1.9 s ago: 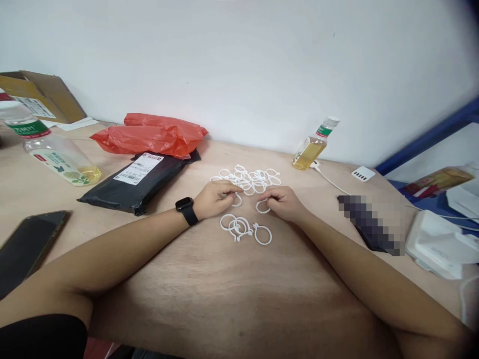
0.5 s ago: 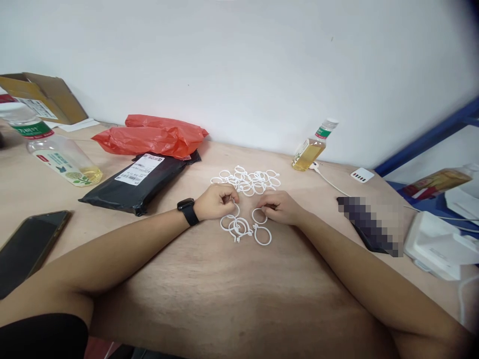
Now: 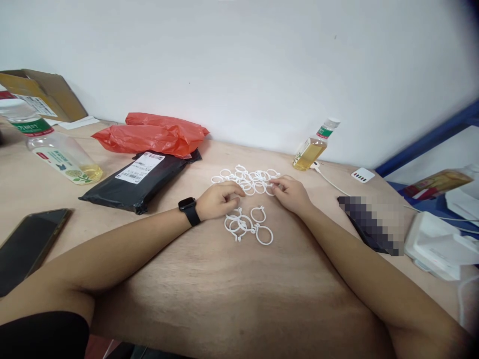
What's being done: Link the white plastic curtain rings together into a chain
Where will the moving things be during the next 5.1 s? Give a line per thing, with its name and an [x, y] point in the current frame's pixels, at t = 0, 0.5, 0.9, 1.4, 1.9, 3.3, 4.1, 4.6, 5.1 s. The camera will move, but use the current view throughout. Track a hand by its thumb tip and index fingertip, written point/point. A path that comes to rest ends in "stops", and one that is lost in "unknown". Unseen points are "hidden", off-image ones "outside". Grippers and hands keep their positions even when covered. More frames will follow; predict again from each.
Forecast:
white plastic curtain ring: [270, 189] [270, 190] [270, 190] [271, 191] [272, 201] [267, 210] stops
white plastic curtain ring: hidden [224, 188] [225, 187] [231, 185] [231, 190] [232, 200] [235, 205] stops
white plastic curtain ring: hidden hidden hidden hidden hidden hidden [229, 185] [216, 188] [224, 182]
left hand: [236, 199]/[245, 198] [226, 183]/[226, 180] [227, 191]/[229, 187] [232, 185]/[235, 184] [230, 183]/[234, 182] [226, 191]/[236, 194] [222, 181]/[228, 178] [215, 177]/[217, 176] [224, 186]/[229, 176]
right hand: [273, 186]/[268, 183] [274, 187]/[270, 177] [273, 186]/[270, 181] [274, 187]/[271, 185] [276, 195]/[270, 196] [277, 186]/[271, 179] [277, 184]/[271, 181] stops

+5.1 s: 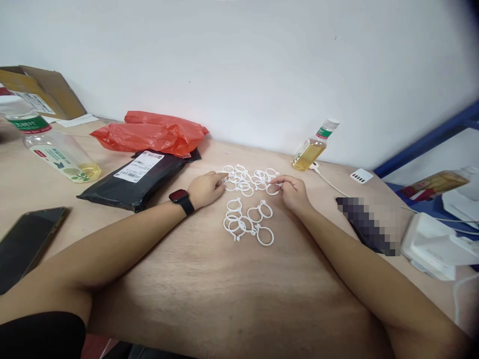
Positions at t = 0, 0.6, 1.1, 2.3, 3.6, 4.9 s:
white plastic curtain ring: [273, 188] [266, 204] stops
white plastic curtain ring: [224, 182] [224, 179] [226, 182] [226, 198] [217, 204] [217, 204]
white plastic curtain ring: hidden hidden [270, 182] [276, 183] [272, 187] [265, 196]
left hand: [223, 185]/[228, 176] [223, 179]/[224, 175] [223, 178]/[229, 176] [224, 189]/[232, 191] [224, 184]/[225, 185] [222, 184]/[229, 186]
right hand: [282, 185]/[271, 184] [270, 196]/[263, 199] [274, 185]/[267, 178] [278, 184]/[275, 182] [281, 188]/[274, 187] [279, 184]/[275, 174]

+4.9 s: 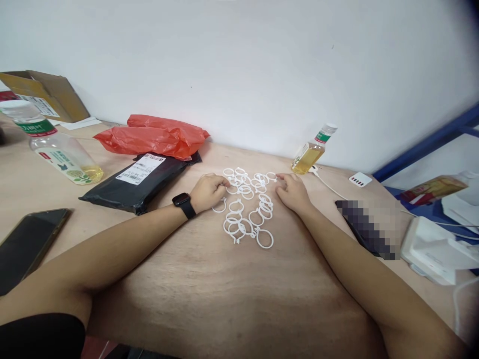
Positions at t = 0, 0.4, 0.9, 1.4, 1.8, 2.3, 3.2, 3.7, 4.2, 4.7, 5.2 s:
white plastic curtain ring: [272, 177] [273, 181] [279, 175] [277, 173] [281, 182] [279, 184] [279, 186] [271, 191] [267, 207] [273, 205] [273, 205]
white plastic curtain ring: [232, 189] [232, 189] [232, 190] [232, 196] [231, 198] [230, 198] [228, 190] [225, 192] [226, 193] [222, 198] [231, 209]
left hand: [222, 187]/[229, 188] [220, 186]/[228, 184] [232, 195]/[234, 192] [233, 195]/[224, 198] [230, 194]/[228, 195] [226, 194]/[227, 191] [223, 184]/[231, 184] [219, 184]/[232, 185] [222, 188]/[230, 190] [221, 189]/[230, 194] [236, 199]/[232, 204]
right hand: [279, 187]/[275, 177] [277, 187]/[274, 183] [282, 180]/[280, 181] [279, 178]/[279, 176] [283, 178]/[282, 175] [283, 179]/[283, 179] [287, 185]/[283, 185] [275, 192]/[269, 187] [266, 196]/[268, 203] [266, 192]/[258, 188] [267, 193]/[264, 191]

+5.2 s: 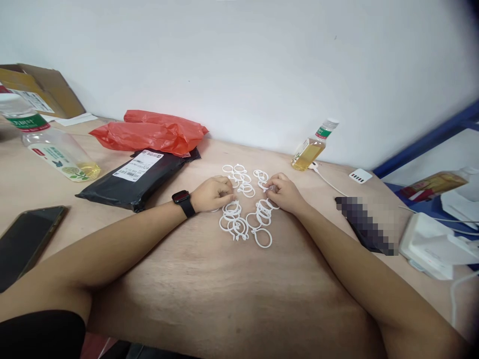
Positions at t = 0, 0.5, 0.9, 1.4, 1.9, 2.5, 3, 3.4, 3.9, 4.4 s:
white plastic curtain ring: [265, 185] [267, 186] [267, 186] [267, 186] [267, 186] [267, 186] [275, 185] [278, 184] [268, 190] hidden
left hand: [236, 195]/[231, 200] [240, 203]/[246, 192] [239, 201]/[241, 197] [231, 184]/[236, 183] [223, 183]/[229, 183] [221, 185]/[227, 190] [222, 186]/[232, 182] [223, 188]/[234, 189] [224, 185]/[235, 183] [231, 188]/[229, 181]
right hand: [267, 190]/[264, 188] [274, 180]/[276, 179] [274, 178]/[271, 174] [277, 179]/[271, 176] [283, 183]/[275, 183] [278, 182]/[269, 178] [283, 183]/[274, 175] [277, 183]/[272, 180] [270, 191]/[261, 187] [269, 186]/[260, 181]

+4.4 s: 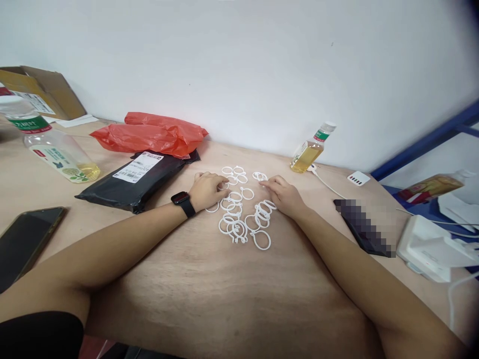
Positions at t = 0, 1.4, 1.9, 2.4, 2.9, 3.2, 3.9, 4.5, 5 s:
white plastic curtain ring: hidden [273, 188] [273, 188] [278, 189] [258, 191] stops
white plastic curtain ring: [232, 181] [231, 180] [229, 172] [227, 176] [224, 185] [223, 189] [230, 201] hidden hidden
white plastic curtain ring: hidden [262, 177] [262, 177] [262, 177] [262, 177] [265, 179] [274, 187] [279, 183] [279, 184]
left hand: [230, 190]/[229, 183] [221, 178]/[228, 175] [224, 175]/[228, 170] [223, 177]/[227, 171] [222, 182]/[229, 181] [219, 186]/[227, 188] [223, 180]/[229, 182] [219, 187]/[225, 179] [222, 177]/[222, 177]
right hand: [268, 188]/[259, 183] [278, 184]/[273, 183] [281, 186]/[274, 186] [284, 187]/[274, 185] [274, 182]/[265, 175] [272, 184]/[264, 179] [275, 183]/[273, 184] [274, 181]/[274, 176] [275, 182]/[272, 177]

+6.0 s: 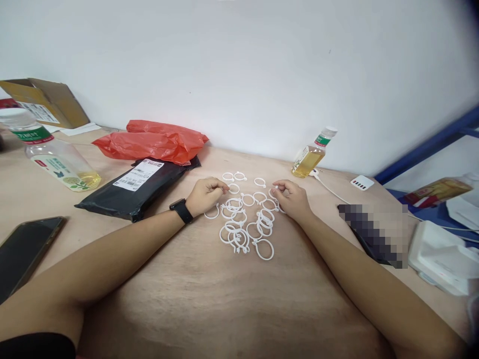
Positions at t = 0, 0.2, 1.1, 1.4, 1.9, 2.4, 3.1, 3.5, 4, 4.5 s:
white plastic curtain ring: [234, 188] [234, 188] [234, 188] [234, 188] [234, 188] [231, 190] [223, 194] [229, 193] [223, 195] [227, 195]
left hand: [219, 190]/[228, 191] [220, 189]/[230, 189] [218, 190]/[226, 195] [223, 197]/[234, 196] [228, 194]/[229, 188] [230, 198]/[235, 190] [224, 191]/[232, 186] [225, 188]/[230, 185] stops
right hand: [274, 189]/[272, 185] [275, 190]/[272, 186] [271, 193]/[268, 190] [274, 194]/[269, 191] [274, 192]/[269, 189] [272, 192]/[267, 189] [278, 194]/[270, 193] [282, 195]/[274, 196] [277, 191]/[270, 186] [267, 188]/[262, 186]

